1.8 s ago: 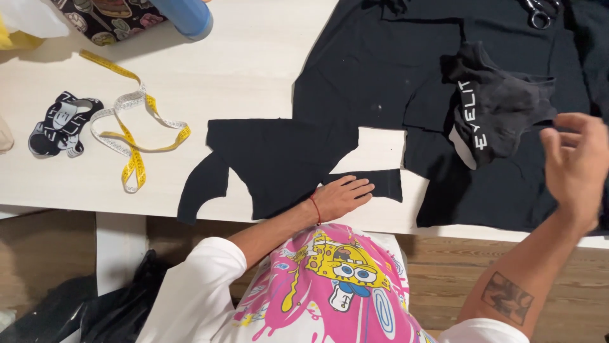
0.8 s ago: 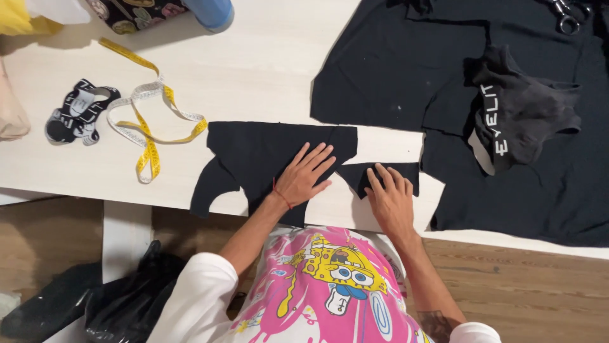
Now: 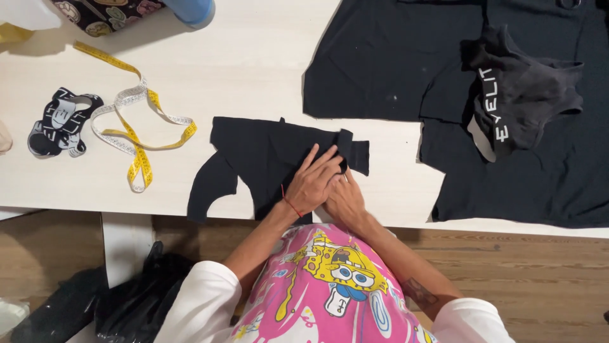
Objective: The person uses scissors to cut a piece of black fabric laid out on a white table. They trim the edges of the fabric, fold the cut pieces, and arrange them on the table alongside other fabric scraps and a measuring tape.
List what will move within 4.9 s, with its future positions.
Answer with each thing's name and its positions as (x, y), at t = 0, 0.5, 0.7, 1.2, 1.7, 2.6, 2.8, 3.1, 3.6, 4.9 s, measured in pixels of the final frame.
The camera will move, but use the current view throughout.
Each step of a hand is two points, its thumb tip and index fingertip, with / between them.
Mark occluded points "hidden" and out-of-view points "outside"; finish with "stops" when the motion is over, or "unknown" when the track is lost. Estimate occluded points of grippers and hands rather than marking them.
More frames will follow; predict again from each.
large black brief-shaped fabric panel: (279, 160) (287, 158) (285, 160) (285, 159) (286, 162) (288, 161) stops
left hand: (343, 177)/(340, 170) (357, 172)/(358, 166) (349, 143)/(351, 135) (344, 143)/(341, 140) (343, 146)/(342, 142) (351, 144)/(350, 143) (352, 147)/(352, 147) (354, 150)/(354, 149) (352, 147)/(353, 146) (369, 179)/(377, 151)
right hand: (318, 192)/(320, 173) (342, 203)/(342, 192) (357, 186)/(362, 186) (358, 164)/(366, 167) (361, 169)/(370, 168) (365, 169)/(373, 165) (366, 173)/(375, 168) (368, 175)/(378, 171) (369, 173)/(373, 167) (376, 193)/(368, 172)

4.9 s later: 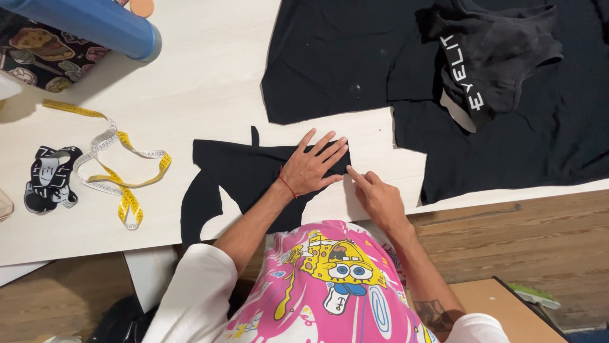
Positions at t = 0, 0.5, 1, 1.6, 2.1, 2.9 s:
left hand: (346, 176)/(348, 146) (342, 174)/(351, 159) (340, 180)/(354, 160) (339, 181)/(353, 161) (344, 181)/(351, 161) (347, 169)/(345, 167)

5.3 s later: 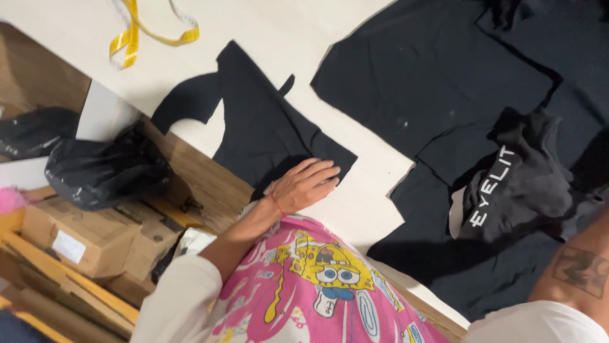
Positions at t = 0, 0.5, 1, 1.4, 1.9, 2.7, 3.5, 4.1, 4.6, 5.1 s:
large black brief-shaped fabric panel: (269, 129) (269, 129) (269, 129) (269, 129) (269, 129) (261, 129) (260, 138) stops
black-handled scissors: hidden hidden (427, 235) (376, 225) (367, 216) (364, 215) (366, 210) (372, 206) (368, 203) (366, 201)
left hand: (333, 190)/(337, 183) (328, 205)/(323, 204) (323, 199)/(323, 195) (327, 170)/(333, 170) (325, 168)/(330, 168) (254, 142)/(251, 137) (335, 188)/(335, 179) (338, 179)/(339, 179) stops

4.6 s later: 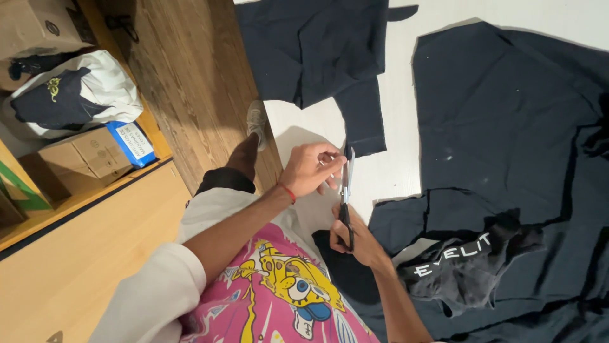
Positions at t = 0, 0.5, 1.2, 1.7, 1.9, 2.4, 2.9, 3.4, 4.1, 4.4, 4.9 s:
black-handled scissors: (344, 197) (345, 194) (349, 189) (350, 184) (351, 182) (354, 179) (355, 174) (357, 172) (356, 179) (358, 203) (406, 228)
tiny black fabric sliver: hidden (344, 152) (343, 151) (344, 150) (345, 150) (346, 151) (345, 152) (346, 154) (342, 161) (336, 171) (343, 198)
left hand: (344, 161)/(341, 160) (343, 159)/(339, 160) (342, 159)/(339, 159) (342, 159)/(338, 159) (341, 159)/(338, 159) (341, 160)/(339, 161) (340, 161)/(339, 161) (340, 162)/(339, 160) (338, 164)/(336, 164) (335, 177)/(328, 177) (338, 206)/(329, 207)
right hand: (331, 218)/(328, 221) (331, 217)/(332, 222) (334, 212)/(338, 216) (339, 207)/(343, 213) (340, 207)/(344, 214) (344, 205)/(347, 212) (347, 201)/(350, 206) (349, 199)/(351, 206) (359, 208)/(358, 216) (360, 238)/(355, 236) (385, 264)/(379, 247)

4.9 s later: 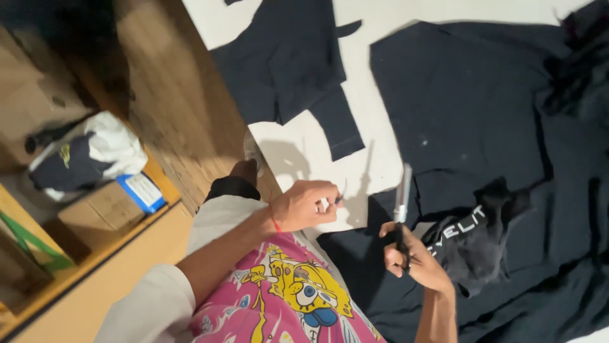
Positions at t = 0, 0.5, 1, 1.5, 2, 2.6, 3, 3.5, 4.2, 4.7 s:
large black brief-shaped fabric panel: (283, 62) (283, 62) (283, 62) (283, 62) (283, 62) (283, 62) (289, 33) outside stops
small curved black fabric piece: hidden outside outside outside outside outside outside outside outside (279, 60)
black-handled scissors: (401, 214) (482, 315) outside (461, 342) (468, 321) (449, 246) (416, 148) (439, 116) (433, 120) (433, 120)
narrow black fabric scrap: (349, 29) (349, 29) (349, 29) (367, 1) outside outside stops
tiny black fabric sliver: (339, 199) (388, 218) hidden hidden hidden outside stops
left hand: (334, 206)/(326, 208) (394, 225)/(404, 223) (536, 165)/(523, 166) (375, 39)/(374, 27) outside (306, 54)/(316, 15) (314, 82)/(313, 70) (265, 72)/(279, 65) outside (250, 50)/(275, 29)
right hand: (388, 250)/(381, 238) (438, 303)/(436, 296) outside (419, 325)/(422, 323) (426, 312)/(427, 313) (413, 260)/(424, 242) (385, 169)/(403, 169) (404, 136)/(426, 144) (376, 131)/(391, 136) (271, 79)/(327, 62)

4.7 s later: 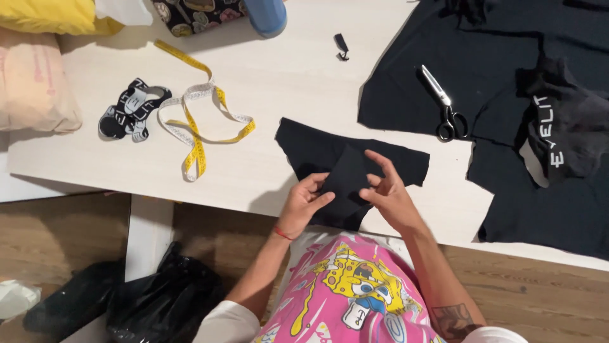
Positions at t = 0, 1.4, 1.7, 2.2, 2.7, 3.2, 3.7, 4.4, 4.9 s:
large black brief-shaped fabric panel: (333, 162) (367, 180) (367, 177) (376, 177) (309, 173) (317, 178) (284, 170) stops
small curved black fabric piece: (347, 181) (377, 170) (376, 163) (380, 163) (300, 158) (314, 159) (312, 161) (316, 159) (337, 164)
left hand: (335, 194)/(332, 173) (351, 185)/(352, 160) (349, 160)/(347, 149) (333, 173)/(355, 169) (269, 155)/(283, 147) (295, 153)/(290, 150) (296, 140)/(296, 129) (330, 164)/(325, 151) (352, 175)/(349, 164)
right hand: (361, 193)/(369, 154) (416, 175)/(422, 161) (417, 164)/(423, 158) (420, 168)/(422, 159) (401, 170)/(416, 158) (423, 168)/(440, 152) (349, 156)/(342, 145) (333, 165)/(344, 158) (348, 181)/(360, 166)

